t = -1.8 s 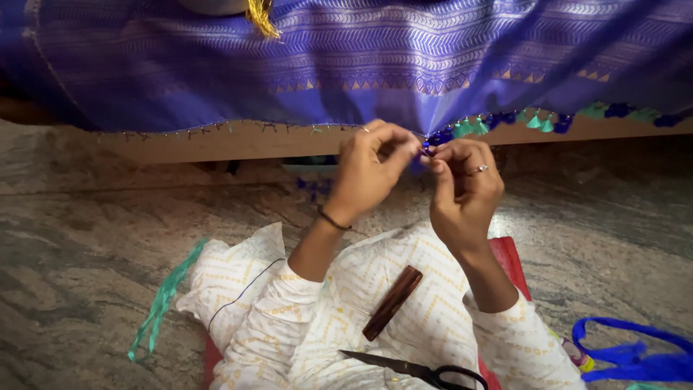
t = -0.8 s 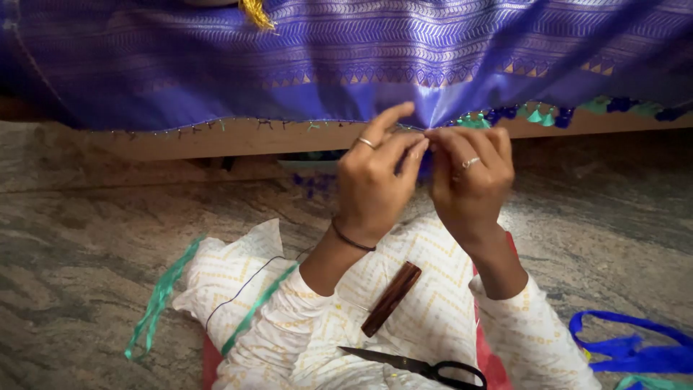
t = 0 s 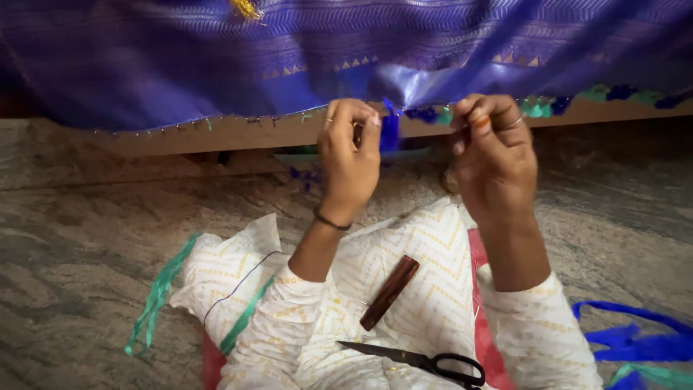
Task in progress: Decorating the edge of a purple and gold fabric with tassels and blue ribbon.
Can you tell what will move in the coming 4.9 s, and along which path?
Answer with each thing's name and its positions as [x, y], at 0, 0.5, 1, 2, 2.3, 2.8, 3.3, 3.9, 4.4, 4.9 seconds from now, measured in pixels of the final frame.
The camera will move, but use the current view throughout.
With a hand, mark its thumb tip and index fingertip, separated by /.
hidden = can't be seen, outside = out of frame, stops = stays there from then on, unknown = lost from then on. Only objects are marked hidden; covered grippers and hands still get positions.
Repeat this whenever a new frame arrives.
blue tassel: [390, 130] [415, 137] [414, 137] [426, 160] [413, 153] [419, 128] [419, 128] [405, 139] [400, 121] [398, 116]
black scissors: [417, 360] [417, 360] [417, 360] [417, 360] [417, 360] [417, 360] [428, 361] [456, 344] [469, 229] [470, 220]
thin gold thread: [406, 113] [418, 127] [389, 145] hidden hidden hidden hidden [362, 127] [360, 136] [359, 146]
left hand: [380, 116]/[378, 120] [402, 124]/[400, 129] [398, 123]/[398, 126] [425, 117]/[432, 135] [408, 110]/[418, 127] [424, 140]/[398, 115] [434, 128]/[400, 114] [390, 126]/[390, 120] [381, 120]/[388, 123] [386, 120]/[389, 124]
right hand: [476, 118]/[478, 114] [435, 139]/[435, 124] [434, 137]/[436, 131] [444, 113]/[442, 114] [435, 113]/[435, 116] [423, 283]/[424, 278] outside/[451, 370] [482, 369]/[470, 360] [498, 277]/[494, 292] [486, 262]/[488, 278]

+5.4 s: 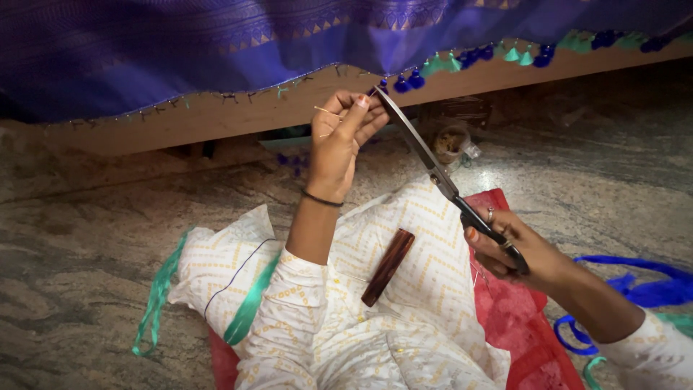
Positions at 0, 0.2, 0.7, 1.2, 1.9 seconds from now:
blue tassel: [378, 90] [383, 88] [385, 117] stops
black scissors: [446, 186] [455, 192] [519, 159] [485, 124] [487, 121]
left hand: [360, 98]/[365, 102] [362, 88]/[366, 86] [382, 104]/[394, 105] [381, 116]/[396, 116] [383, 114]/[392, 116]
right hand: [467, 231]/[479, 245] [479, 241]/[492, 252] [516, 210]/[549, 208] [512, 183]/[537, 141] [514, 180]/[551, 156]

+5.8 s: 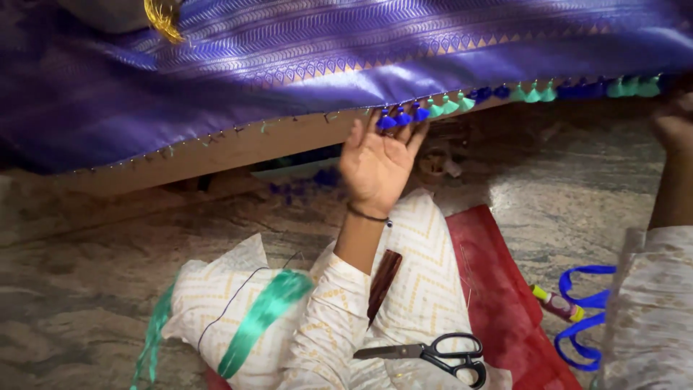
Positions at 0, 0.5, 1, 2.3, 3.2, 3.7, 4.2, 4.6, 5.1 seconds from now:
purple and gold fabric: hidden hidden [361, 50] [298, 122] stops
blue tassel: [386, 121] [413, 106] stops
long blue silk thread bundle: [590, 270] [590, 270] [590, 270] [590, 270] outside outside [450, 241] [328, 264] [314, 283]
left hand: [360, 120]/[384, 100] [405, 114]/[410, 107] [399, 111]/[409, 106] [440, 129]/[444, 125] [514, 259]/[517, 229] [539, 286]/[546, 286] [409, 234]/[410, 240] [227, 280]/[237, 291] [399, 271]/[393, 254]

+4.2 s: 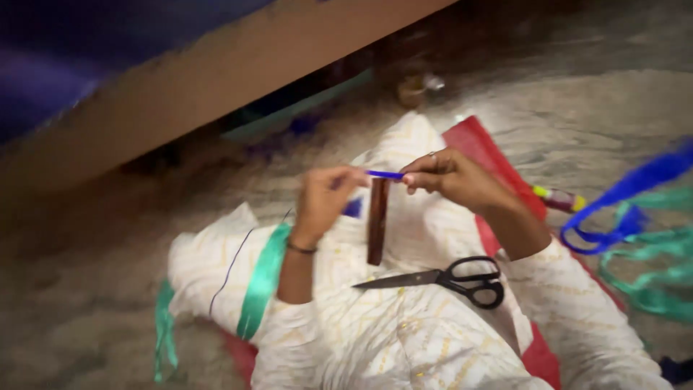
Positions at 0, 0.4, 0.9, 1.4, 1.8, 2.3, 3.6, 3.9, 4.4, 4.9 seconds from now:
long blue silk thread bundle: [384, 174] [268, 227] [219, 255] [256, 237] [267, 229] [272, 199] [258, 138] [285, 183] [300, 189] [307, 188]
left hand: [359, 174]/[364, 180] [178, 262]/[193, 270] [354, 216]/[345, 199] [372, 223]/[366, 220] [378, 236]/[367, 230] [392, 213]/[389, 207] [279, 141]/[348, 89] [249, 153]/[343, 149] [261, 125]/[331, 101] [277, 122]/[331, 97]
right hand: [410, 182]/[403, 184] [383, 190]/[381, 194] [360, 216]/[358, 215] [401, 209]/[399, 209] [422, 185]/[419, 188] [403, 216]/[398, 217] [316, 190]/[302, 166] [317, 201]/[314, 183] [335, 190]/[337, 179] [331, 170]/[323, 138]

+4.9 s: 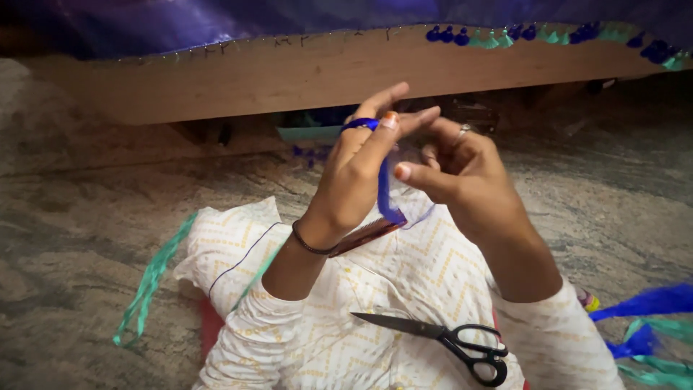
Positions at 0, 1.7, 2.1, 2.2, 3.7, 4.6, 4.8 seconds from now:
long blue silk thread bundle: [383, 179] [272, 232] [331, 187] [350, 167] [283, 271] [308, 267] [297, 270]
thin blue thread strand: [420, 217] hidden [655, 195] [661, 181] [508, 130] stops
left hand: [387, 114]/[428, 114] [220, 189]/[236, 185] [281, 158]/[296, 153] [314, 144]/[329, 141] [349, 238]/[345, 227] [377, 237]/[375, 234] [367, 221]/[367, 219]

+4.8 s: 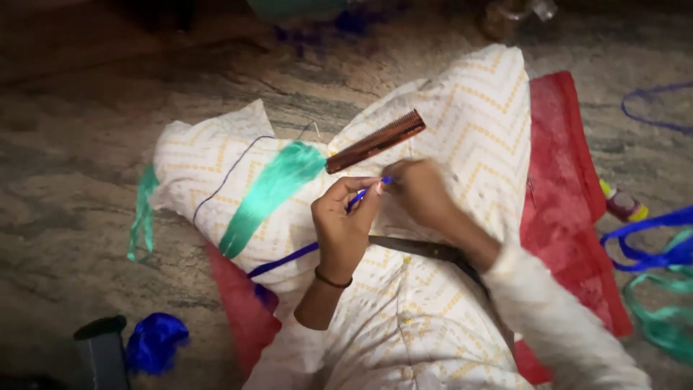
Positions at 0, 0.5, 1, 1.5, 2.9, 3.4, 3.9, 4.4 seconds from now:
long blue silk thread bundle: [298, 255] [279, 273] [278, 276] [278, 279] [289, 286] [267, 310] [374, 178] [379, 179]
sewing needle: hidden hidden [393, 167] [404, 179] [382, 182] [378, 213] [383, 191] [407, 199]
left hand: [377, 189]/[377, 186] [359, 178]/[363, 175] [365, 180]/[369, 176] [375, 187]/[376, 180] [354, 176]/[367, 179] [356, 177]/[362, 180] [353, 156]/[381, 159] [414, 191]/[398, 163]
right hand: [394, 189]/[390, 179] [403, 182]/[406, 182] [415, 180]/[416, 176] [435, 182]/[444, 193] [402, 191]/[421, 209] [376, 185]/[366, 168] [401, 159]/[399, 157] [412, 162]/[403, 164]

